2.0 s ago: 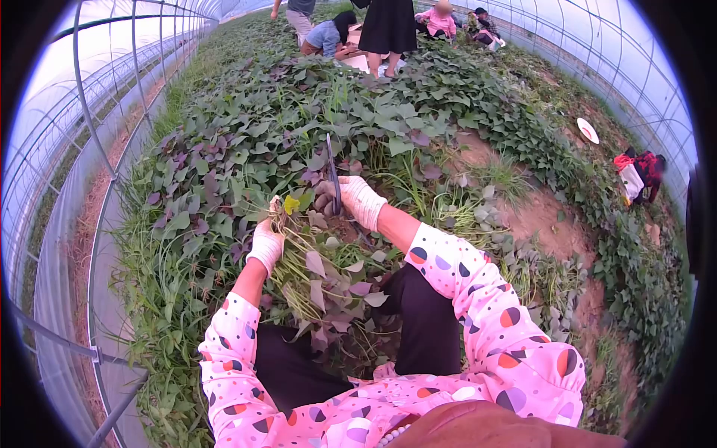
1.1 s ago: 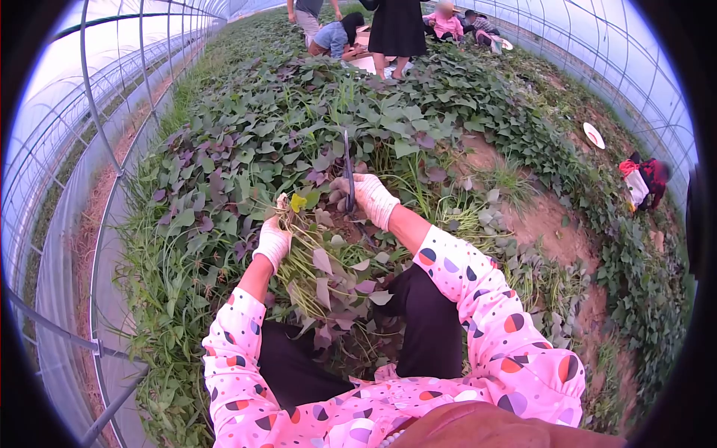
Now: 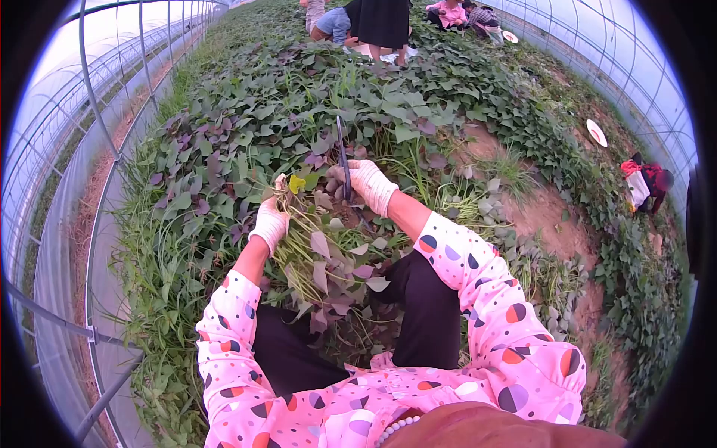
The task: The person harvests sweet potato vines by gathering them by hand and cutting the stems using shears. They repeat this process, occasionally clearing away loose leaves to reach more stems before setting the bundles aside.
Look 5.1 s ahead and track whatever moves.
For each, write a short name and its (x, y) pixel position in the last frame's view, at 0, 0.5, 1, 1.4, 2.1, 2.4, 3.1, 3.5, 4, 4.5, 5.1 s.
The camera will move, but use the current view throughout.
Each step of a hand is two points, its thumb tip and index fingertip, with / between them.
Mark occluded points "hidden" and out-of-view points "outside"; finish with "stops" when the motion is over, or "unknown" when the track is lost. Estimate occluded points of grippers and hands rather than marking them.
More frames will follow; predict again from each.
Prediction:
left hand: (284, 214)/(287, 189) (290, 213)/(288, 191) (287, 207)/(286, 189) (283, 214)/(285, 192) (286, 214)/(289, 192) (285, 214)/(288, 193) (279, 200)/(286, 189) (279, 201)/(287, 192) (282, 200)/(286, 188) (281, 199)/(286, 190) (287, 209)/(287, 192)

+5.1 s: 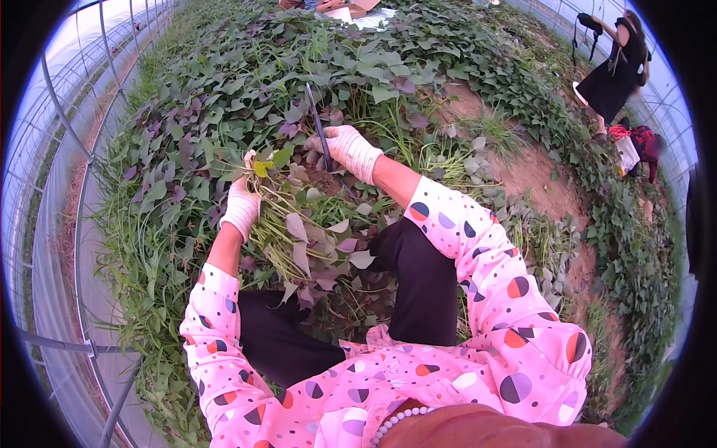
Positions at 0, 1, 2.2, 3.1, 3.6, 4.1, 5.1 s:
black metal shears: (318, 129) (319, 127) (319, 127) (326, 125) (304, 129) (297, 128) (288, 140)
bundle of sweet potato vines: (290, 222) (287, 223) (287, 223) (287, 220) (282, 235) (274, 228) (290, 224)
left hand: (260, 186)/(259, 167) (255, 194)/(252, 172) (255, 187)/(255, 167) (233, 174)/(243, 167) (251, 182)/(257, 167) (267, 174)/(268, 154) (265, 185)/(267, 173)
right hand: (310, 143)/(308, 148) (311, 144)/(313, 149) (312, 140)/(311, 147) (316, 143)/(314, 143) (288, 153)/(289, 150) (282, 148)/(286, 142) (284, 151)/(293, 135)

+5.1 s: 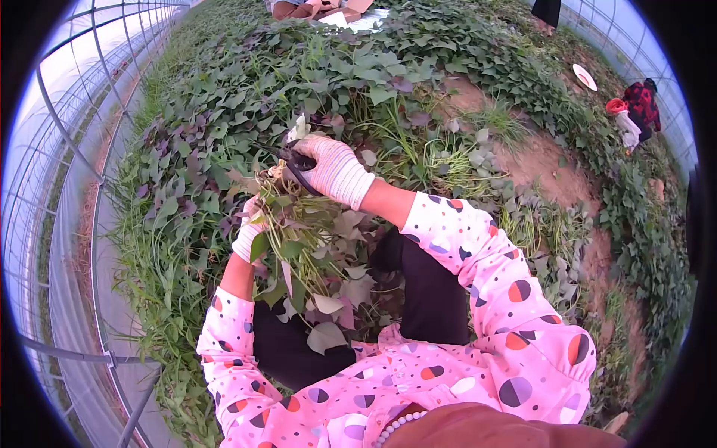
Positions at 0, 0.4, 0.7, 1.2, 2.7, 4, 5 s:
black metal shears: (290, 162) (296, 161) (300, 146) (286, 183) (286, 167) (291, 182) (269, 149)
bundle of sweet potato vines: (303, 241) (310, 237) (307, 235) (301, 249) (298, 240) (310, 263) (298, 232)
left hand: (275, 204)/(276, 191) (271, 204)/(273, 189) (269, 197)/(278, 184) (276, 207)/(287, 202) (278, 225)/(284, 198) (317, 229)/(310, 194) (267, 189)/(272, 174)
right hand: (288, 173)/(296, 156) (280, 175)/(293, 158) (281, 172)/(293, 163) (282, 205)/(278, 191) (279, 194)/(282, 186) (281, 209)/(287, 197) (279, 174)/(288, 159)

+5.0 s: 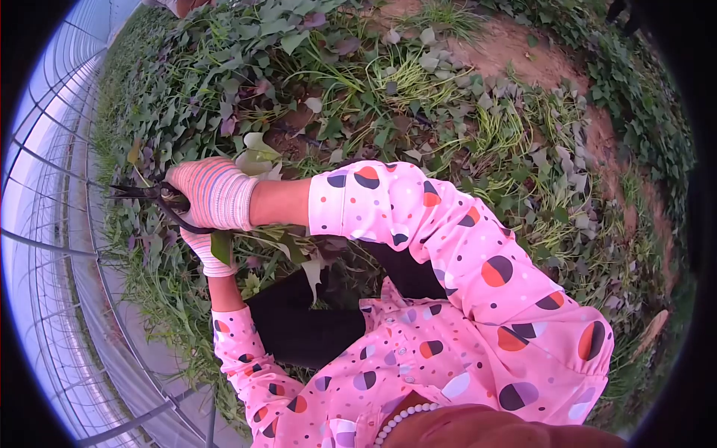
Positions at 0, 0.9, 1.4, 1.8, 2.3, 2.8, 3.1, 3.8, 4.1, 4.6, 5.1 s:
black metal shears: (160, 196) (229, 110) (402, 127) (404, 126) (417, 95) (221, 149) (230, 116) (201, 74) (197, 89) (210, 82) (213, 89)
bundle of sweet potato vines: (252, 230) (169, 155) (277, 156) stops
left hand: (195, 216)/(196, 196) (208, 166)/(179, 147) (278, 223)/(275, 203) (296, 282)/(286, 269) (397, 295)/(394, 293) (405, 295)/(406, 299) (382, 277)/(383, 285) (311, 223)/(316, 232) (309, 232)/(313, 239) (308, 230)/(311, 236) (284, 198)/(286, 200)
right hand: (180, 214)/(184, 191) (195, 146)/(204, 126) (387, 127)/(405, 127) (400, 138)/(405, 127) (401, 92)/(398, 92) (219, 170)/(229, 171) (227, 136)/(234, 139) (195, 84)/(200, 87) (190, 96)/(195, 98) (205, 88)/(206, 90) (204, 88)/(206, 92)

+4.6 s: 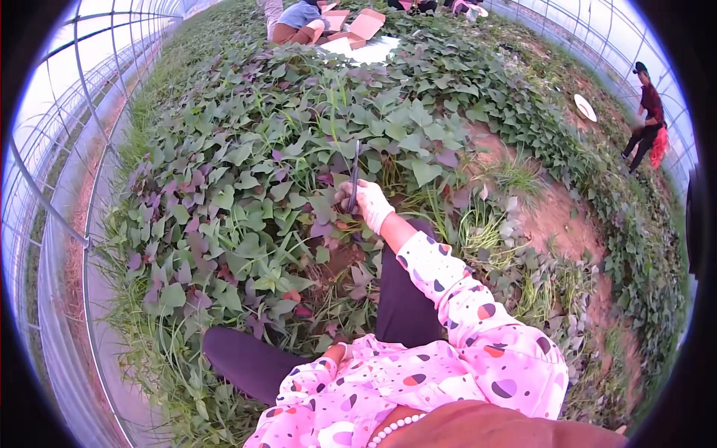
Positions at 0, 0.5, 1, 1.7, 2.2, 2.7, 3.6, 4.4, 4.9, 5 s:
black metal shears: (354, 181) (353, 191) (347, 194) (358, 202) (361, 191) (358, 214) (276, 231) (250, 286) (262, 301) (273, 299)
bunch of leafy sweet potato stems: hidden hidden hidden hidden hidden hidden (236, 320) (236, 329) (233, 314) (213, 321)
left hand: (358, 353)/(354, 358) (356, 323)/(351, 323) (304, 310)/(300, 306) (210, 333)/(206, 331) (215, 263)/(214, 260) (224, 267)/(228, 265) (228, 325)/(222, 321) (249, 297)/(244, 309) (225, 312)/(223, 313) (196, 325)/(198, 326)
right hand: (346, 186)/(344, 187) (345, 184)/(342, 189) (339, 193)/(334, 203) (350, 208)/(350, 213) (352, 197)/(351, 204) (353, 226)/(354, 226) (273, 232)/(275, 230) (243, 289)/(254, 293) (257, 303)/(267, 304) (266, 301)/(276, 304)

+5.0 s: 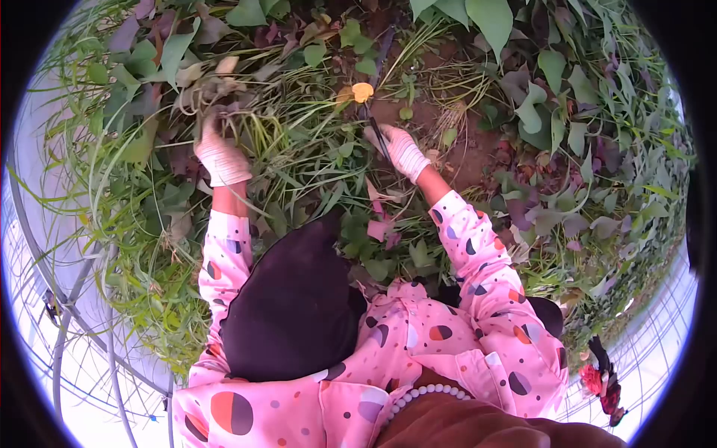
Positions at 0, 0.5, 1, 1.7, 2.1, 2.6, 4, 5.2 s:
black metal shears: (378, 134) (507, 73) (497, 63) (432, 66) (388, 109) (416, 137) (401, 49) (366, 88)
bunch of leafy sweet potato stems: (252, 118) (313, 115) (346, 130) (350, 138) (353, 132) (340, 127) (294, 104) (276, 122)
left hand: (212, 111)/(215, 106) (306, 71)/(324, 75) (351, 102)/(361, 107) (365, 109)/(376, 113) (369, 108)/(371, 106) (329, 114)/(335, 104) (304, 58)/(300, 53) (312, 144)/(310, 130)
right hand: (366, 134)/(372, 138) (493, 69)/(499, 70) (483, 53)/(496, 66) (427, 71)/(442, 70) (375, 119)/(381, 111) (393, 142)/(390, 133) (391, 36)/(388, 58) (353, 100)/(346, 95)

